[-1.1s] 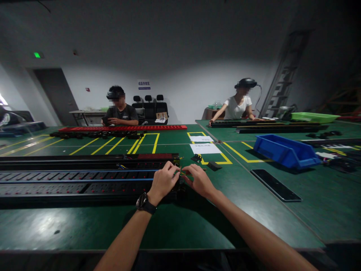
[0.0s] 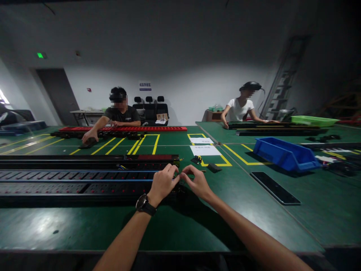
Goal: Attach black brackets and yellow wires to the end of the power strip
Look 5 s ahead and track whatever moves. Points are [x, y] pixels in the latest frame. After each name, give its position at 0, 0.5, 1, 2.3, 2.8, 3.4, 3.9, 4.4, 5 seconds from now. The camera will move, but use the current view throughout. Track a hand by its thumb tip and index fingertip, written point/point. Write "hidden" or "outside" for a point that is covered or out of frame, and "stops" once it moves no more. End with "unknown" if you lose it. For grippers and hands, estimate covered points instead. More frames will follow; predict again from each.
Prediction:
black bracket with yellow wires: [196, 160] [196, 160] [196, 160] [196, 160] [196, 160] [196, 160] [196, 160] [195, 158] [185, 157]
short yellow wire piece: [180, 174] [191, 168] [184, 160] hidden [202, 171] stops
right hand: [182, 173]/[183, 174] [190, 164]/[191, 164] [182, 157]/[183, 157] [182, 159]/[178, 156] unknown

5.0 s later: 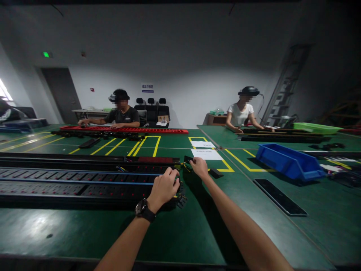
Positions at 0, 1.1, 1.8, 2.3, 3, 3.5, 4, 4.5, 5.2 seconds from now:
right hand: [192, 161]/[192, 165] [187, 166]/[185, 162] [185, 165]/[185, 163] [184, 167]/[184, 165] stops

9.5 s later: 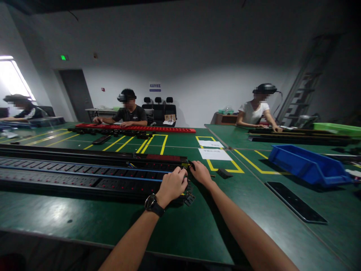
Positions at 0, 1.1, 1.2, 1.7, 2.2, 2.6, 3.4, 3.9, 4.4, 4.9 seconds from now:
short yellow wire piece: [213, 177] [218, 169] [217, 169] [210, 171] [196, 173] [195, 174] [192, 175] stops
right hand: [192, 166]/[191, 166] [218, 162]/[217, 164] [217, 168]/[216, 170] [210, 172]/[207, 172] [194, 172]/[195, 173] [192, 173]/[194, 177] [191, 174]/[194, 180] [192, 172]/[193, 176] stops

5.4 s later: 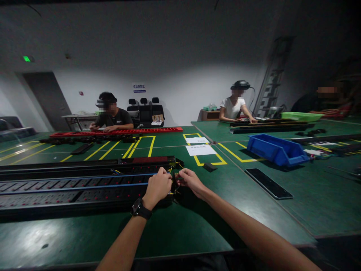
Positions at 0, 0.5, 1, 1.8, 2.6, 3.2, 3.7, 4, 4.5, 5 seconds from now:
left hand: [169, 178]/[170, 181] [169, 178]/[170, 183] [170, 179]/[171, 182] [169, 179]/[170, 182] [174, 176]/[174, 171] [173, 177]/[174, 172] [174, 177]/[174, 172] [174, 177]/[174, 173] [176, 177]/[174, 175] [175, 176]/[173, 176]

